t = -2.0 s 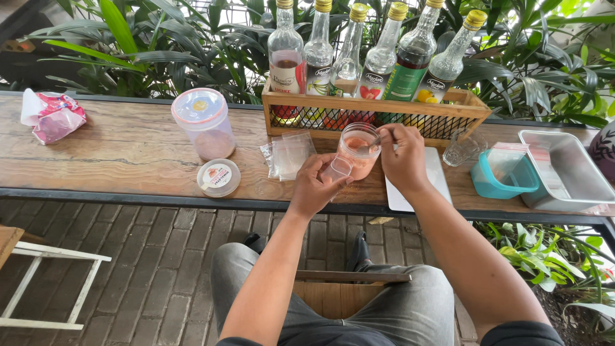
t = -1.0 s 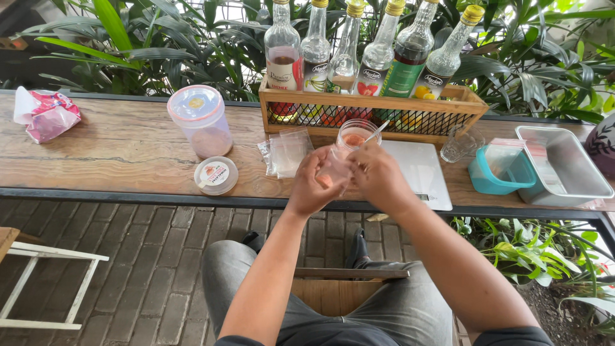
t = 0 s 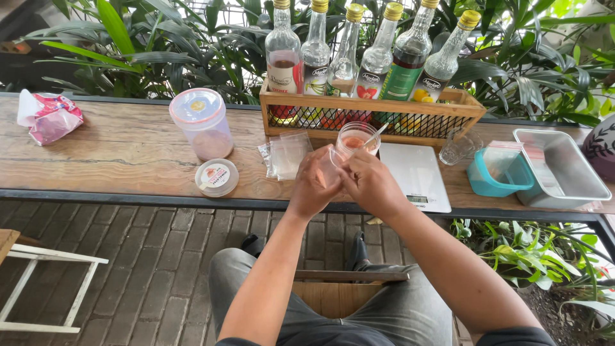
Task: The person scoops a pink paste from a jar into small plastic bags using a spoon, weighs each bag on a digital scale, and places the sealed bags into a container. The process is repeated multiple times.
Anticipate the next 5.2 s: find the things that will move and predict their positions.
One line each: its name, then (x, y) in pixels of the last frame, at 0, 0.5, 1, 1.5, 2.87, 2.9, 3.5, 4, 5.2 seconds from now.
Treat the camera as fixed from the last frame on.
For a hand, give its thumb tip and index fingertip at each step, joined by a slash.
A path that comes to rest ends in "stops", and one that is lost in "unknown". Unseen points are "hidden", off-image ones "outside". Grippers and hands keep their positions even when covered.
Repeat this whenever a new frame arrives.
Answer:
metal spoon: (375, 136) (371, 139) (367, 138) (364, 139) (373, 135) (373, 134) (370, 143) (372, 142) (369, 147)
left hand: (345, 177)/(330, 146) (345, 172)/(331, 154) (346, 179)/(330, 158) (342, 177)/(330, 157) (349, 179)/(332, 156) (349, 178)/(331, 156) (343, 172)/(322, 164) (347, 172)/(325, 163) (347, 175)/(334, 157)
right hand: (337, 171)/(343, 172) (378, 132)/(383, 131) (380, 126)/(374, 126) (372, 132)/(364, 131) (394, 128)/(383, 127) (397, 126)/(386, 125) (388, 132)/(379, 132) (394, 131)/(384, 132) (381, 131)/(372, 133)

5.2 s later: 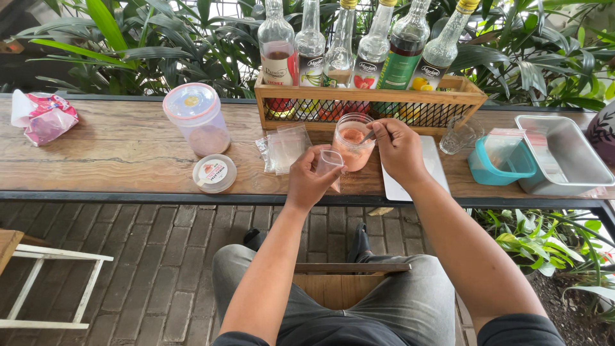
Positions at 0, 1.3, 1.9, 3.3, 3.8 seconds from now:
small clear zip bag: (330, 168) (334, 171) (336, 173) (418, 150) (426, 161)
left hand: (345, 167)/(331, 150) (347, 175)/(332, 150) (353, 178)/(337, 158) (348, 179)/(347, 168) (346, 179)/(346, 167)
right hand: (378, 121)/(369, 124) (377, 133)/(368, 136) (366, 162)/(370, 147) (429, 143)/(431, 133) (449, 157)/(464, 138)

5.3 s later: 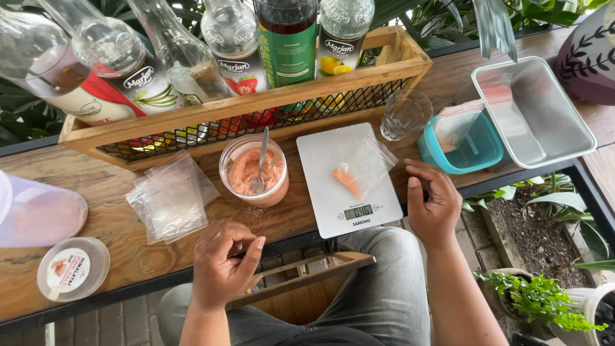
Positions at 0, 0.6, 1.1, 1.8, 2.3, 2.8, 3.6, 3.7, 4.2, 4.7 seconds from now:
small clear zip bag: (360, 170) (359, 169) (343, 185) (261, 257) (260, 256) (261, 255) (304, 239) (354, 219) (480, 120) (471, 117)
left hand: (262, 237)/(253, 247) (258, 234)/(253, 234) (252, 236)/(249, 232) (252, 243)/(252, 239) (254, 239)/(255, 237) (254, 240)/(256, 240) (268, 261)/(270, 232) (263, 251)/(269, 230) (261, 244)/(268, 233) (258, 242)/(266, 232)
right hand: (414, 176)/(408, 171) (386, 165)/(390, 147) (368, 183)/(366, 169) (261, 242)/(259, 230) (260, 235)/(262, 234) (275, 242)/(279, 243) (317, 235)/(314, 232) (369, 211)/(365, 207) (513, 113)/(507, 108) (493, 107)/(491, 91)

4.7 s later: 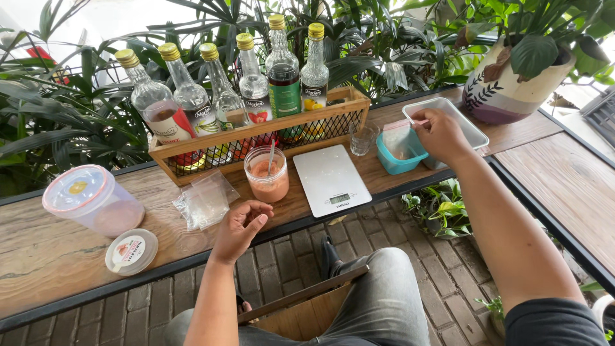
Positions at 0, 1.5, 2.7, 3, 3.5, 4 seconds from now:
small clear zip bag: (408, 137) (395, 139) stops
left hand: (268, 215)/(273, 210) (268, 216)/(272, 210) (223, 200)/(191, 191) (203, 199)/(182, 187) (197, 197)/(196, 193) (207, 192)/(205, 195)
right hand: (416, 126)/(412, 117) (383, 149)/(397, 163) (371, 164)/(359, 181) (387, 159)/(369, 175) (387, 163)/(369, 184) (384, 167)/(369, 186)

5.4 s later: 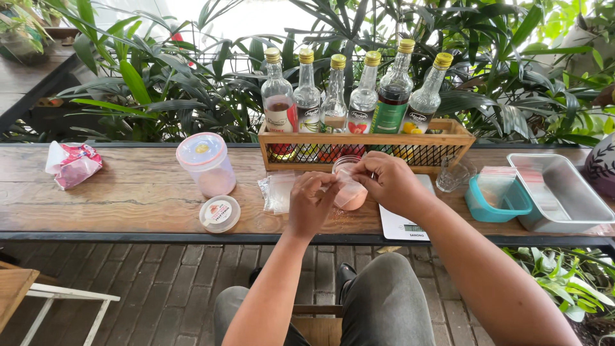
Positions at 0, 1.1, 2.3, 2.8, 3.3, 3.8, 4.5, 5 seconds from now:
metal spoon: (359, 167) (359, 167) (355, 173) (356, 173) (357, 174) (359, 175) (345, 186) (357, 171)
small clear zip bag: (346, 186) (341, 192) (328, 199) stops
left hand: (343, 183)/(336, 181) (358, 201)/(342, 176) (344, 202)/(326, 188) stops
right hand: (354, 176)/(355, 177) (352, 182)/(359, 185) (360, 162)/(362, 159) (361, 161)/(354, 162) (363, 165)/(354, 169) (374, 158)/(363, 163) (357, 172)/(347, 174) (372, 158)/(363, 161)

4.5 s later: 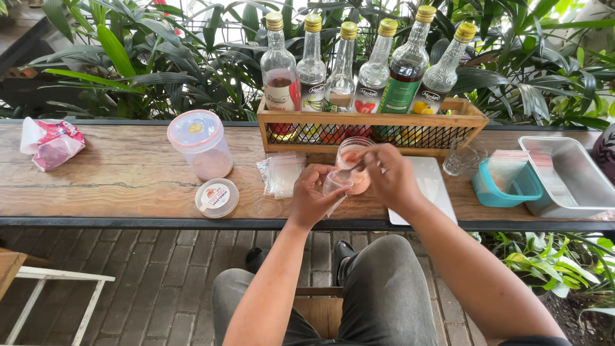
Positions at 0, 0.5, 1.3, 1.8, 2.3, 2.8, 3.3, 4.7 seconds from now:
metal spoon: (353, 169) (366, 154) (368, 155) (367, 155) (368, 153) (360, 158) (351, 166) (373, 152)
right hand: (366, 155)/(355, 157) (383, 140)/(373, 143) (383, 140)/(370, 145) (383, 139)/(369, 144) (389, 136)/(376, 140) (377, 143)/(364, 147) (367, 154)/(357, 155) (393, 137)/(380, 142)

